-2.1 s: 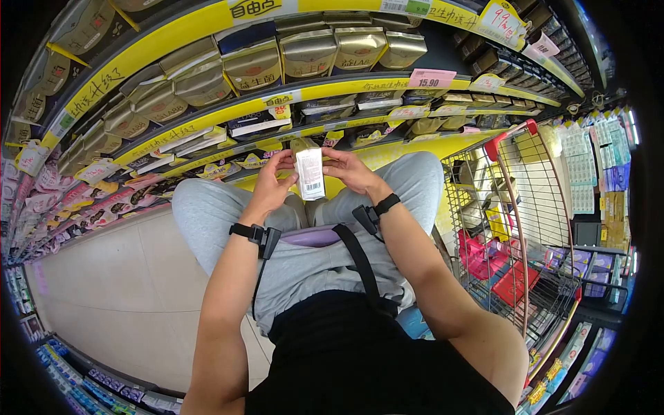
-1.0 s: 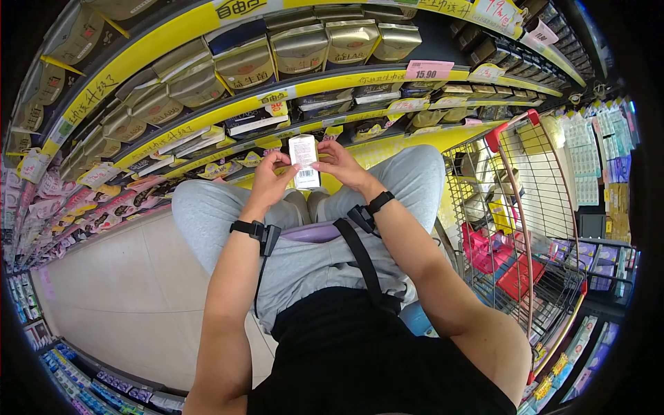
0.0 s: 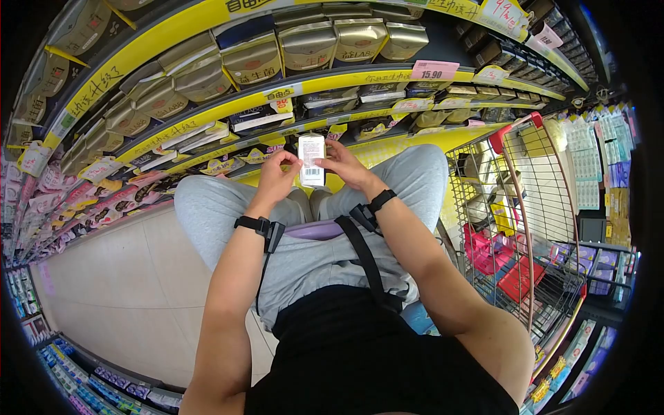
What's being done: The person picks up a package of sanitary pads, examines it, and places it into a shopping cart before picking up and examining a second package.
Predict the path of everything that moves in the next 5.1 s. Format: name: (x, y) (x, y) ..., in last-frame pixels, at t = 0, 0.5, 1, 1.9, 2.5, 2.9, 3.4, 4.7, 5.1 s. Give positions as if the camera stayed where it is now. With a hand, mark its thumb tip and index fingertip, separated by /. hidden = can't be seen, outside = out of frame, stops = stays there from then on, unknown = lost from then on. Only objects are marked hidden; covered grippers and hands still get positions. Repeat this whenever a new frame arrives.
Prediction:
left hand: (301, 163)/(296, 163) (299, 164)/(292, 167) (296, 164)/(294, 167) (296, 159)/(295, 163) (299, 168)/(292, 151) (297, 163)/(287, 149) (298, 160)/(293, 152) (291, 160)/(290, 157) (308, 166)/(291, 146)
right hand: (316, 161)/(321, 142) (312, 169)/(320, 146) (311, 169)/(318, 146) (324, 156)/(311, 154) (329, 145)/(316, 141) (316, 159)/(311, 149) (332, 143)/(316, 142) (327, 146)/(311, 148) (323, 149)/(313, 150)

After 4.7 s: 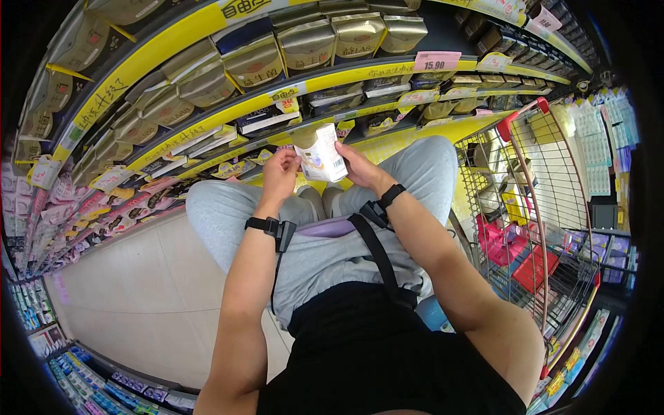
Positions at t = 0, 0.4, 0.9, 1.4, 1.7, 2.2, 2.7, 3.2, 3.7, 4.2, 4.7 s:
gold and navy sanitary pad pack with white sides: (320, 153) (318, 159) (310, 163) (532, 138) (503, 156) (503, 156) (503, 156) (503, 156) (503, 156) hidden hidden
gold and navy sanitary pad pack with white sides: hidden hidden hidden hidden hidden hidden hidden (483, 91) (320, 197) (316, 182) (325, 171)
left hand: (299, 158)/(299, 155) (317, 163)/(299, 145) (318, 166)/(310, 148) (330, 162)/(329, 153) (342, 175)/(339, 162) (335, 187)/(331, 170) (329, 179)/(325, 170) (311, 172)/(313, 170) (307, 169)/(319, 176) (310, 171)/(296, 158) (317, 161)/(311, 156)
right hand: (335, 143)/(319, 146) (331, 146)/(322, 147) (331, 149)/(322, 154) (546, 151)/(531, 122) (519, 133)/(502, 132) (431, 29)/(432, 21) (424, 22)/outside (488, 93)/(494, 94) (328, 184)/(326, 167) (323, 176)/(319, 171) (338, 163)/(330, 160)

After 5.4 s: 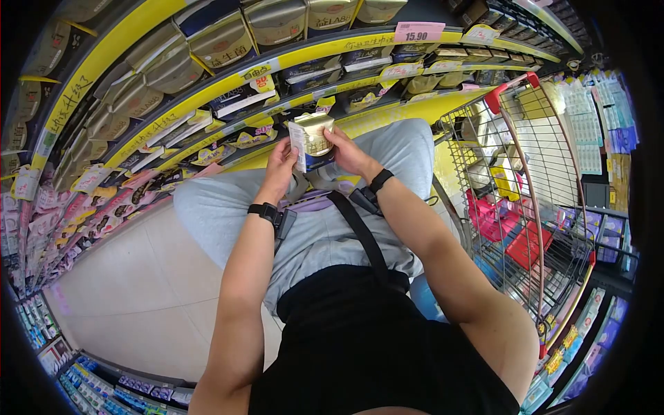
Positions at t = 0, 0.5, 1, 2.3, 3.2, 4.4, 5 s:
gold and navy sanitary pad pack with white sides: (312, 142) (302, 140) (317, 151) (314, 151) (423, 88) hidden hidden
gold sanitary pad pack with yellow side: (380, 9) (380, 9) (380, 9) (380, 9) (380, 9) (387, 13) (312, 153)
left hand: (299, 148)/(295, 140) (293, 143)/(287, 134) (302, 147)/(294, 135) (302, 147)/(297, 143) (275, 136)/(294, 139) (270, 142)/(283, 140) (282, 139)/(320, 141)
right hand: (323, 130)/(314, 126) (320, 136)/(321, 139) (312, 155)/(311, 136) (313, 152)/(316, 125) (442, 122)/(418, 87) (401, 28)/outside (335, 145)/(327, 122)

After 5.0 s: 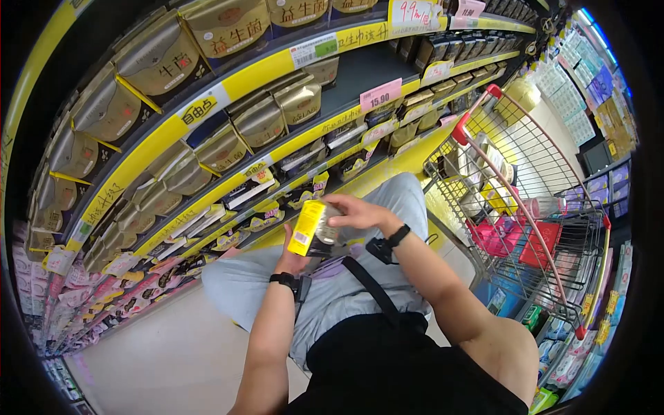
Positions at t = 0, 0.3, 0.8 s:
left hand: (287, 222)/(319, 217) (309, 235)/(308, 225) (314, 233)/(306, 221)
right hand: (329, 219)/(319, 201) (319, 215)/(313, 220) (322, 221)/(322, 224)

